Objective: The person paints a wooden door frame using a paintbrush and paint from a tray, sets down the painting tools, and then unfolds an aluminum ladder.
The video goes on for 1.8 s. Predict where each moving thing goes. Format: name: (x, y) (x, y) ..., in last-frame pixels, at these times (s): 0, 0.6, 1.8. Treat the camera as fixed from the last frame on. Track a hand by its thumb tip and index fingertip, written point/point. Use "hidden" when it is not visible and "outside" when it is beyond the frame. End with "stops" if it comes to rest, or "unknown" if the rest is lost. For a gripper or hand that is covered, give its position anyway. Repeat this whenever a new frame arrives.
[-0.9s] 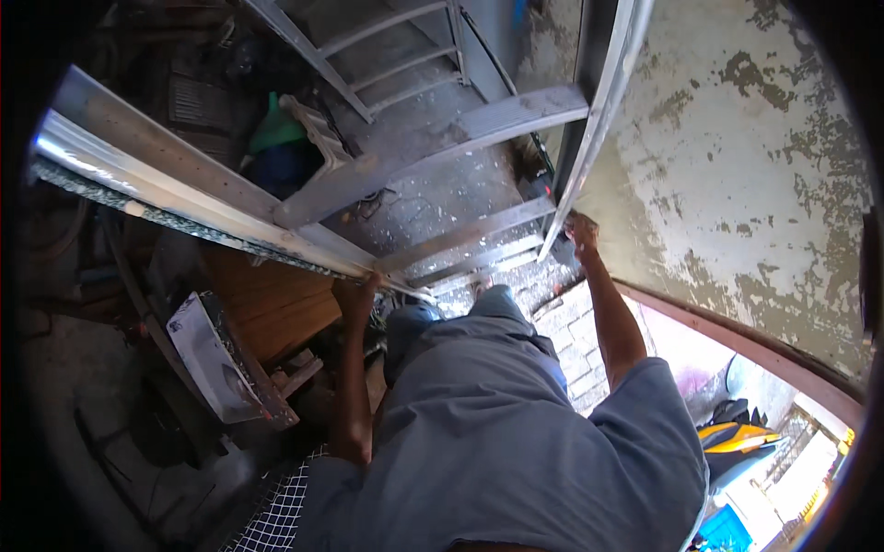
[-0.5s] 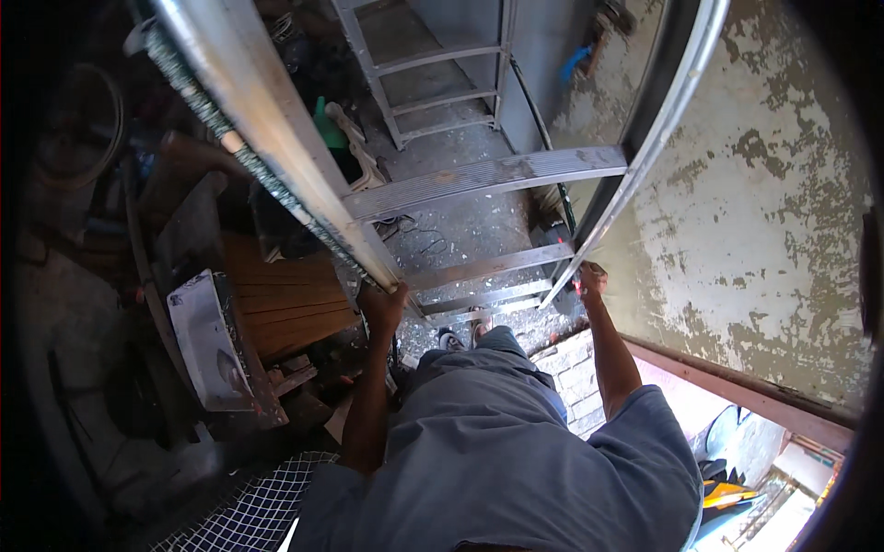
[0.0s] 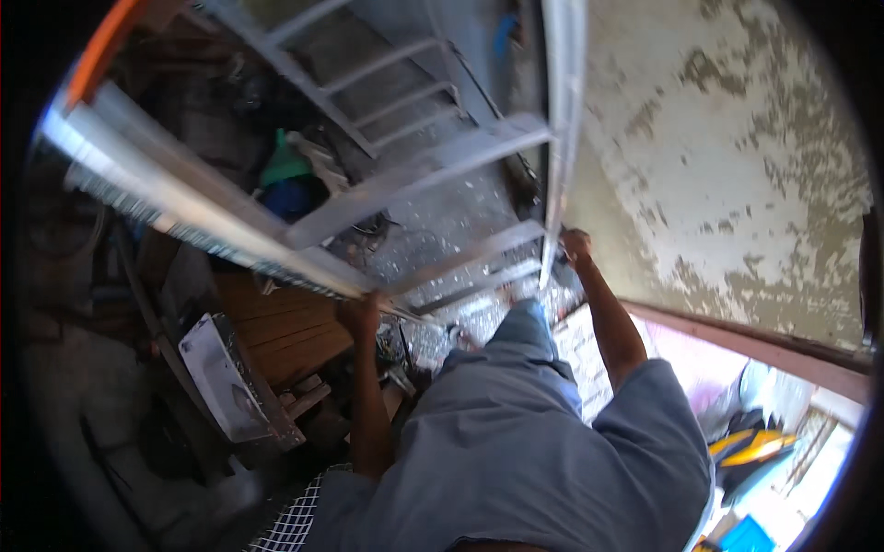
aluminum folding ladder with orange rungs: (421, 168) (325, 197) (387, 195)
left hand: (375, 293)/(364, 296) (341, 303)/(331, 308) (352, 281)/(336, 291)

